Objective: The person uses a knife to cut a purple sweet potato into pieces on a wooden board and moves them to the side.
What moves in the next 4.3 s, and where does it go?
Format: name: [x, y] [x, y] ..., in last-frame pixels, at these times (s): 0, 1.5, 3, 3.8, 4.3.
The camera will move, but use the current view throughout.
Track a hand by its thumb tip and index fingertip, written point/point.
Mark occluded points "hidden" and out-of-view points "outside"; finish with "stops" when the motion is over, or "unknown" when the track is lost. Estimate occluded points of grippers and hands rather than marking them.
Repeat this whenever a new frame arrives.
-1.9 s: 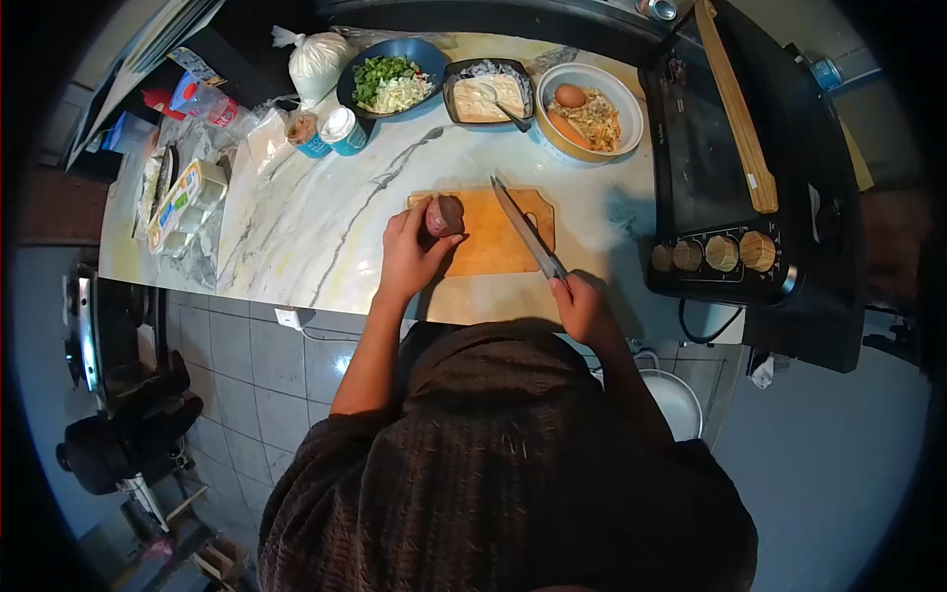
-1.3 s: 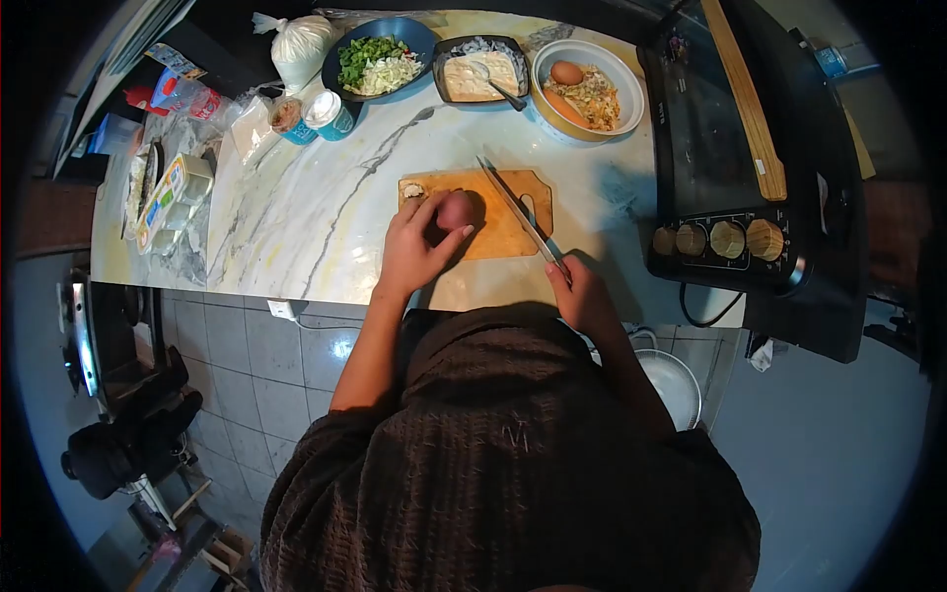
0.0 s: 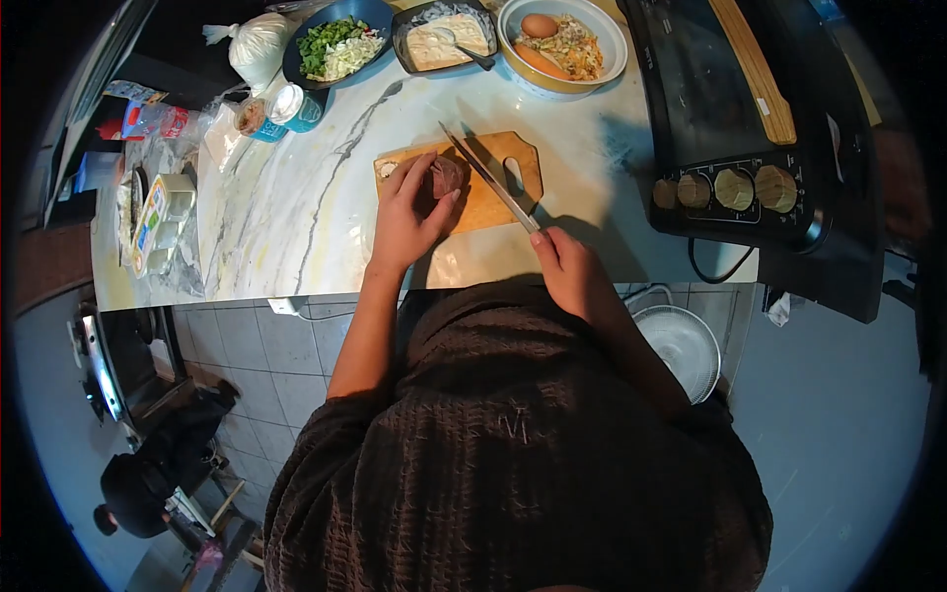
purple sweet potato: [444, 176] [451, 168] [403, 189] [407, 192] [422, 179]
kitchen knife: [496, 185] [482, 188] [509, 202] [498, 182] [508, 173]
left hand: [453, 196]/[435, 152] [456, 187]/[434, 146] [402, 207]/[387, 166] [422, 204]/[397, 164] [429, 202]/[414, 154]
right hand: [537, 237]/[543, 249] [506, 242]/[521, 251] [538, 253]/[556, 262] [531, 233]/[545, 235] [537, 228]/[551, 236]

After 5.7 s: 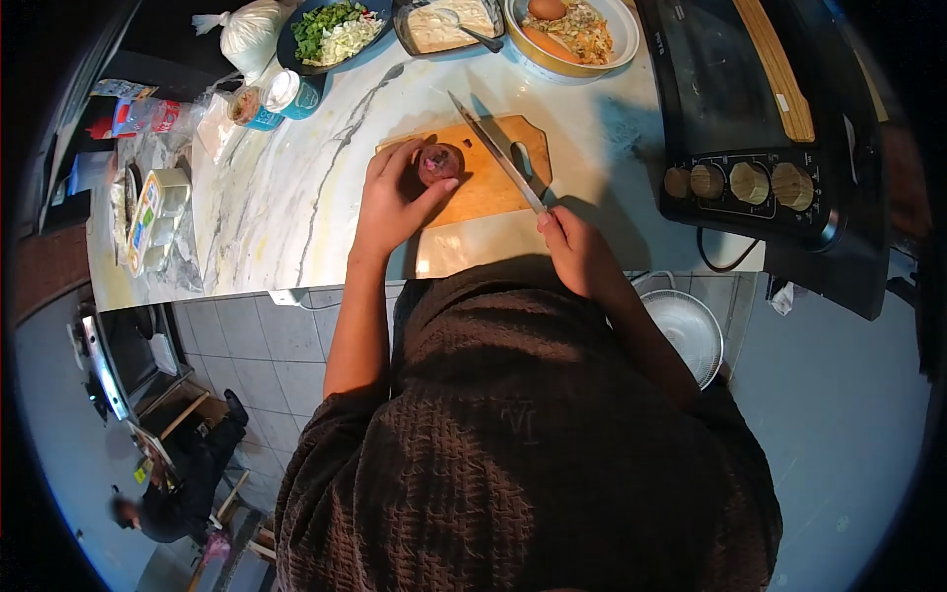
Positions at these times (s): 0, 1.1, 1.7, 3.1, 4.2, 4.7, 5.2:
kitchen knife: [505, 161] [466, 178] [456, 166] stops
left hand: [449, 184]/[424, 143] [442, 183]/[419, 159] [440, 183]/[418, 158] [439, 186]/[418, 160] [443, 189]/[422, 165] stops
right hand: [543, 218]/[549, 231] [506, 227]/[526, 233] [492, 210]/[512, 217] [496, 204]/[513, 228] [486, 197]/[501, 228] [482, 199]/[500, 227] [488, 199]/[497, 221]

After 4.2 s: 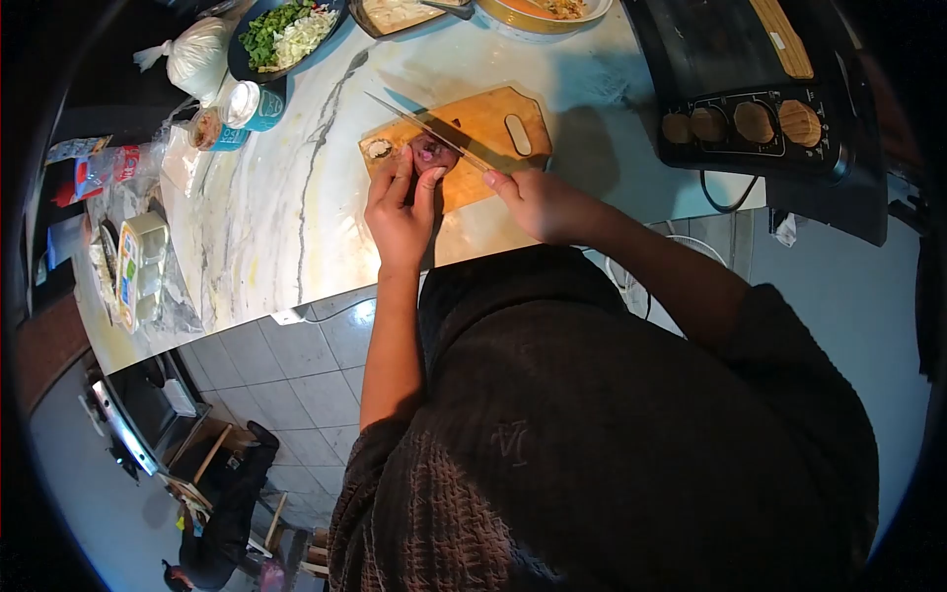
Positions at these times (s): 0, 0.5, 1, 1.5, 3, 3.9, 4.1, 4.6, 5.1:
purple sweet potato: [434, 152] [430, 153] [436, 153] [433, 151] [450, 158] [450, 158] [450, 158] [450, 158] [449, 167]
left hand: [437, 170]/[409, 149] [433, 170]/[407, 147] [436, 173]/[411, 149] [435, 168]/[411, 145] [401, 145]/[391, 137] [443, 72]/[434, 93] [440, 66]/[433, 86] [449, 71]/[437, 90] [468, 182]/[423, 155]
right hand: [487, 171]/[505, 201] [481, 174]/[503, 200] [488, 173]/[498, 195] [479, 156]/[514, 205] [485, 169]/[500, 191] [498, 168]/[517, 190] [494, 172]/[514, 190] [493, 178]/[525, 184] [494, 176]/[525, 186]

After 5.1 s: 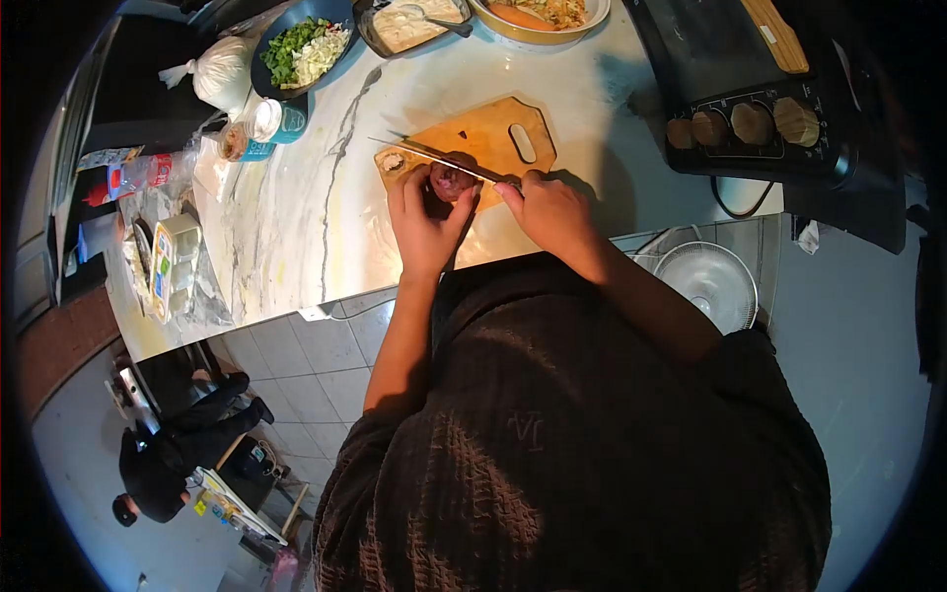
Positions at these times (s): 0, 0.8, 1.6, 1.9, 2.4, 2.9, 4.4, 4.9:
purple sweet potato: [453, 179] [451, 177] [451, 177] [451, 177] [448, 176] [442, 180] [402, 180] [402, 185]
kitchen knife: [448, 163] [468, 171] [468, 169] [468, 170] [470, 166] [466, 167] [472, 178] [477, 172]
left hand: [474, 193]/[430, 168] [413, 151]/[408, 155] [454, 87]/[450, 106] [455, 87]/[450, 103] [468, 190]/[426, 158] [461, 197]/[421, 164] [401, 190]/[406, 178] [411, 193]/[399, 171]
right hand: [498, 186]/[531, 195] [517, 197]/[541, 213] [517, 193]/[548, 213] [516, 195]/[545, 216] [517, 194]/[541, 209] [522, 196]/[541, 212] [516, 210]/[531, 225] [528, 210]/[543, 226]

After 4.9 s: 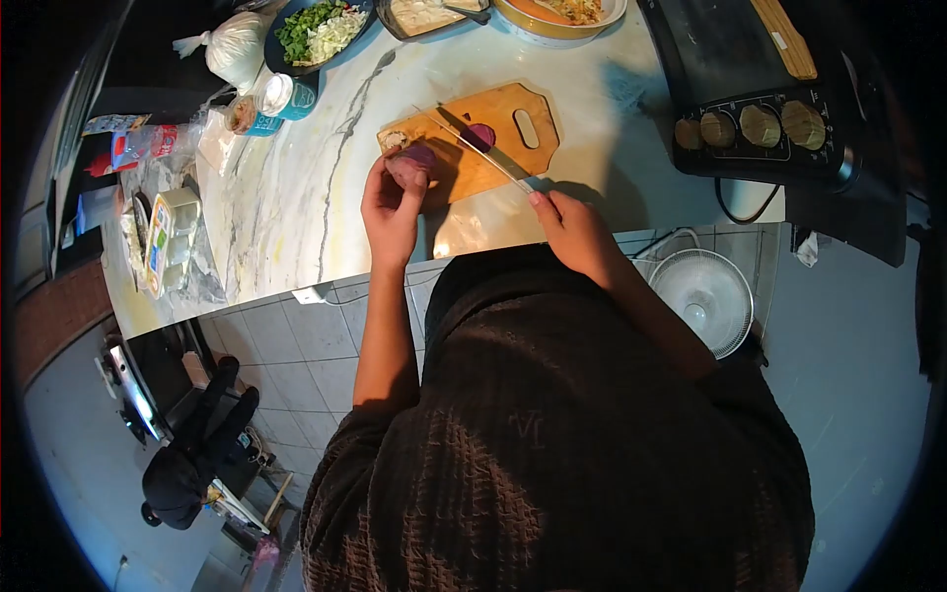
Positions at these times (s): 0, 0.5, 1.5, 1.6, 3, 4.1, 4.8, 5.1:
purple sweet potato: [410, 164] [436, 147] [441, 156] stops
kitchen knife: [485, 157] [495, 136] [453, 171] [450, 171] stops
left hand: [419, 173]/[408, 151] [459, 164]/[412, 134] [415, 69]/[402, 77] [452, 66]/[433, 67] [457, 68]/[441, 82] [460, 74]/[448, 86] [459, 80]/[447, 95] [449, 76]/[443, 90]
right hand: [535, 198]/[548, 216] [545, 190]/[559, 209] [493, 206]/[507, 217] [491, 206]/[505, 217] [480, 206]/[500, 225] [482, 207]/[503, 232] [477, 205]/[495, 238] [476, 200]/[498, 233]

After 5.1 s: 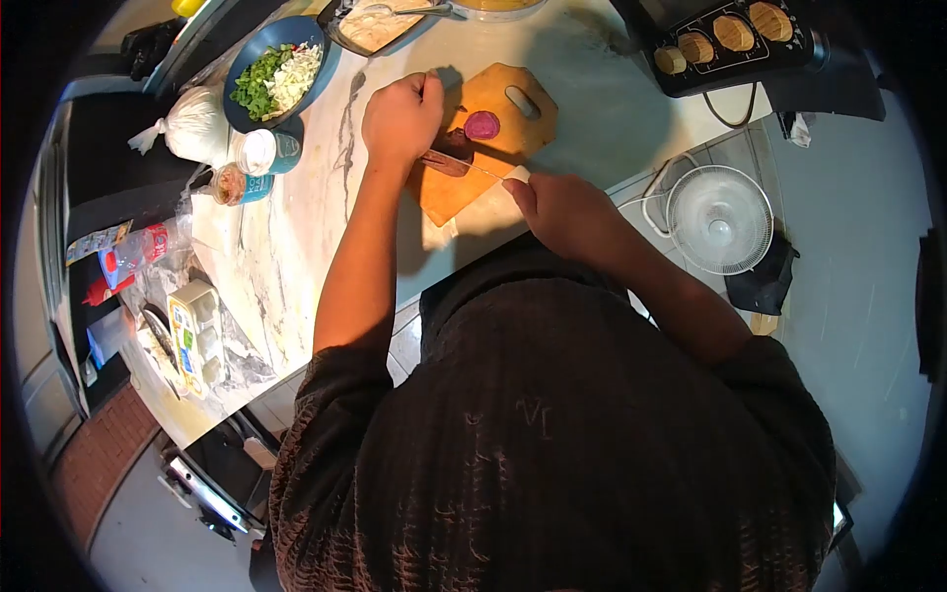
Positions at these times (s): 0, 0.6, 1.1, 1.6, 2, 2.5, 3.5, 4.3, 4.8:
purple sweet potato: [450, 154] [450, 154] [450, 154] [450, 154] [450, 154] [445, 156] [482, 164] stops
kitchen knife: [465, 163] [461, 158] [465, 159] [463, 159] [463, 156] [451, 154] [495, 144] [494, 167] [499, 164]
left hand: [433, 74]/[430, 91] [432, 74]/[425, 89] [435, 74]/[428, 90] [430, 80]/[426, 96] [413, 76]/[407, 86] [454, 177]/[413, 158] [505, 187]/[456, 160] [493, 187]/[462, 170] [490, 181]/[461, 162]
right hand: [510, 182]/[537, 209] [510, 177]/[539, 202] [512, 176]/[539, 196] [510, 178]/[542, 194] [513, 174]/[538, 192] [513, 186]/[533, 198] [561, 194]/[572, 210] [551, 208]/[572, 225] [560, 207]/[580, 222]

